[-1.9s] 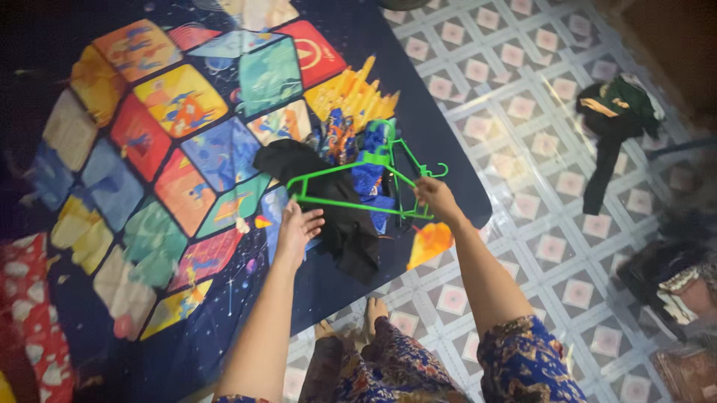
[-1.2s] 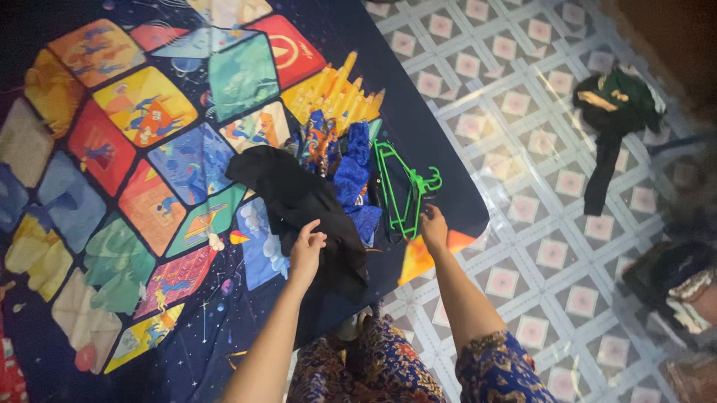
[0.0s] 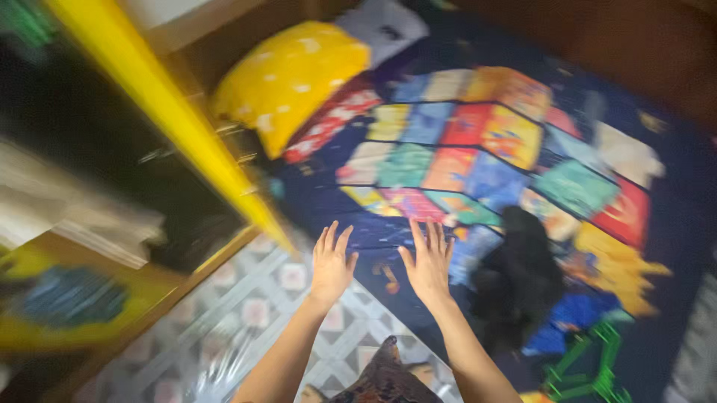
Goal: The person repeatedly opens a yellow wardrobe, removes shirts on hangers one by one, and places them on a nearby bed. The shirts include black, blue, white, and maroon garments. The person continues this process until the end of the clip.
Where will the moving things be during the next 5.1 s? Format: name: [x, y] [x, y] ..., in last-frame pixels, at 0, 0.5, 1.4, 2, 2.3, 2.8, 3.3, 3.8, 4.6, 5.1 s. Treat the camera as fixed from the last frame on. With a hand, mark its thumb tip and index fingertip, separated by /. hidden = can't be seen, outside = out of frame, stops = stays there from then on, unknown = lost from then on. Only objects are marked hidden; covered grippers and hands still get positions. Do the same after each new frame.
black button shirt: hidden hidden outside outside [16, 111] [30, 103] [126, 165] [209, 210] [349, 293] [387, 293]
red plastic hanger: hidden hidden hidden hidden hidden hidden [6, 69] [150, 150] [340, 242] [471, 204]
left hand: [355, 255]/[349, 228] [202, 261]/[175, 240] [7, 168]/outside [9, 157]/outside [0, 157]/outside [7, 157]/outside [74, 154]/[46, 120] [167, 173]/[129, 126] [294, 218]/[303, 202] [359, 243]/[376, 226]
right hand: [401, 250]/[414, 219] [257, 242]/[256, 209] [39, 145]/[32, 112] outside outside outside [91, 135]/[101, 129] [209, 213]/[221, 203] [410, 306]/[421, 299] [460, 294]/[470, 287]

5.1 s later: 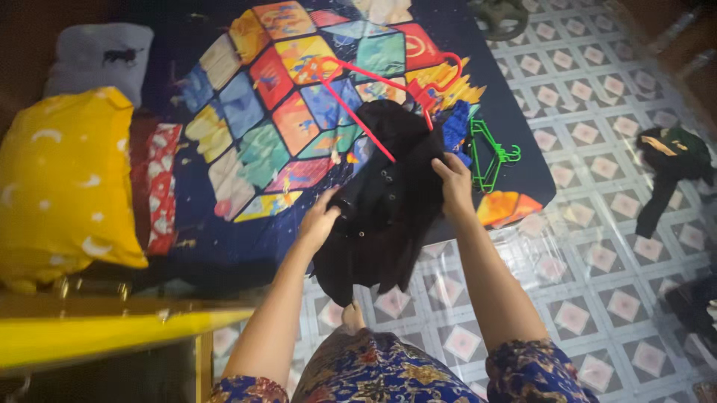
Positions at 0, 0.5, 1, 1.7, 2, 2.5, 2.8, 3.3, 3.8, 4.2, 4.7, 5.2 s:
black button shirt: [381, 224] [410, 189] [412, 196] [414, 194] [408, 192] [423, 136] [417, 167] stops
red plastic hanger: [387, 101] [397, 80] [432, 88] [456, 113] [493, 128] [499, 157] [493, 163] [482, 159] [479, 175] stops
left hand: [340, 209]/[333, 189] [408, 181]/[399, 165] [412, 163]/[407, 155] [409, 158]/[401, 150] [396, 147]/[387, 142] [437, 60]/[432, 51] [421, 141]/[411, 124] [438, 140]/[438, 120] [418, 151]/[416, 128] [371, 190]/[360, 166] [300, 293]/[271, 281] outside
right hand: [433, 162]/[432, 153] [434, 153]/[437, 123] [461, 141]/[456, 118] [462, 133]/[460, 140] [489, 136]/[488, 139] [497, 164]/[497, 167] [496, 165]/[496, 169] [487, 164]/[496, 159] [456, 152]/[464, 127] [413, 169]/[410, 139] [319, 257]/[297, 229] [220, 373]/[180, 361]

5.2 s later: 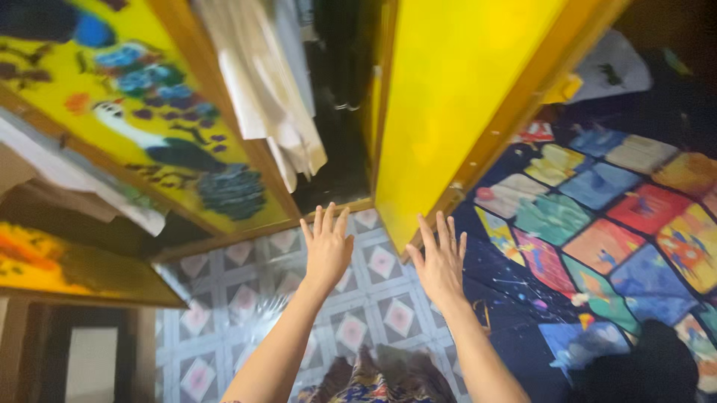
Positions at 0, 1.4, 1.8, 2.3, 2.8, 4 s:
white shirt on black hanger: hidden [255, 17] [251, 22] [276, 42] [282, 39] [372, 196]
left hand: [350, 239]/[345, 209] [249, 105]/[249, 74] [239, 98]/[240, 64] [237, 100]/[241, 67] [237, 98]/[241, 69] [342, 129]/[356, 107]
right hand: [409, 247]/[421, 216] [284, 53]/[280, 30] outside outside outside [417, 217]/[428, 212]

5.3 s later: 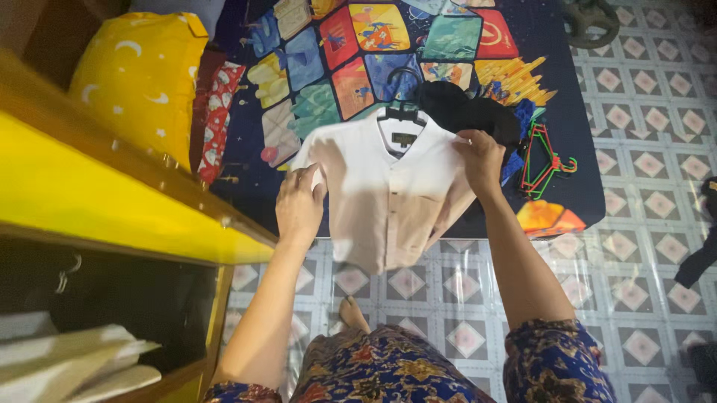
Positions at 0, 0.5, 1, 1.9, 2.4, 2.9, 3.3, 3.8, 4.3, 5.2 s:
white shirt on black hanger: [387, 190] [376, 179] [355, 194] stops
left hand: [320, 187]/[314, 166] [331, 167]/[324, 146] [339, 158]/[331, 139] [312, 195]/[295, 175] [231, 296]/[202, 285] outside outside outside outside outside
right hand: [456, 145]/[461, 136] [429, 138]/[432, 131] [414, 118]/[423, 95] [353, 167]/[346, 141] [263, 253]/[241, 232] [137, 374]/[99, 363] outside outside outside outside

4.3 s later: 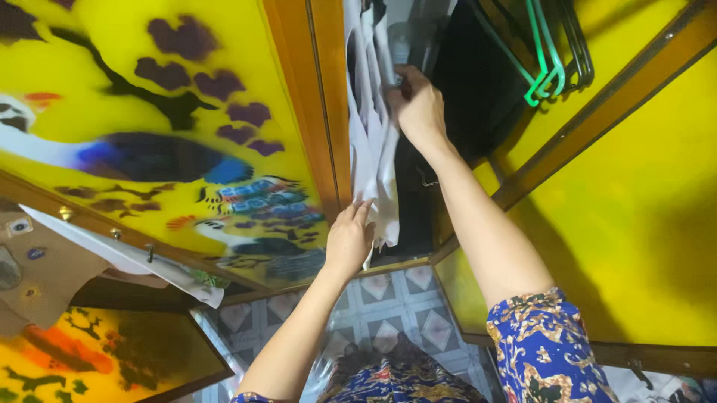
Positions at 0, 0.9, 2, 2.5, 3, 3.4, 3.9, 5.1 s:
white embroidered shirt on black hanger: [384, 140] [415, 153] [536, 261] [635, 397] outside outside [662, 387] [662, 387]
left hand: [371, 226]/[369, 200] [378, 232]/[380, 207] [527, 269]/[541, 241] [662, 383]/[686, 357] outside outside outside [629, 388]/[639, 357]
right hand: [390, 84]/[398, 67] [431, 51]/[435, 50] [691, 347]/[700, 347] outside outside outside outside outside

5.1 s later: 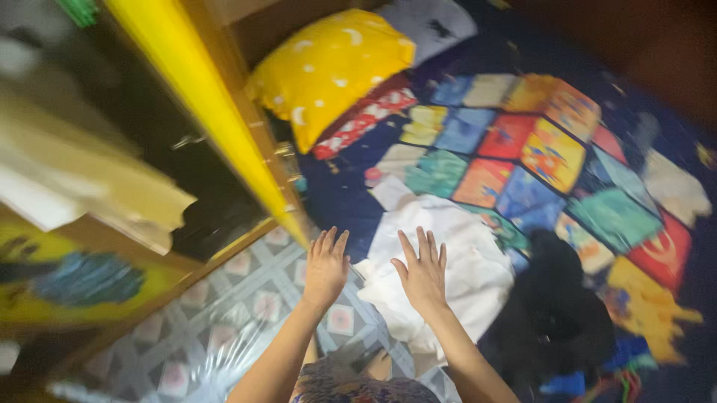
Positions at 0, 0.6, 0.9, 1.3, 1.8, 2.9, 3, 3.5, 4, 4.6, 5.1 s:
cream shirt on pink hanger: [123, 185] [123, 185] [123, 185] [123, 185] [88, 137] [141, 134] [154, 141] [239, 176] [343, 255] [419, 274] [459, 272]
left hand: [347, 258]/[344, 232] [217, 249]/[201, 224] [149, 227]/[131, 201] [108, 209]/[90, 183] [107, 203]/[89, 178] [124, 206]/[112, 182] [135, 207]/[124, 183] [218, 218]/[212, 192] [319, 246]/[322, 219] [395, 266]/[401, 241] [432, 258]/[440, 237]
right hand: [393, 261]/[401, 233] [253, 238]/[250, 209] [188, 203]/[187, 175] [110, 137]/[117, 117] [44, 74]/[51, 57] [149, 106]/[155, 101] [169, 120]/[174, 113] [273, 182]/[276, 173] [382, 258]/[386, 251] [482, 285]/[486, 281] [522, 279]/[526, 276]

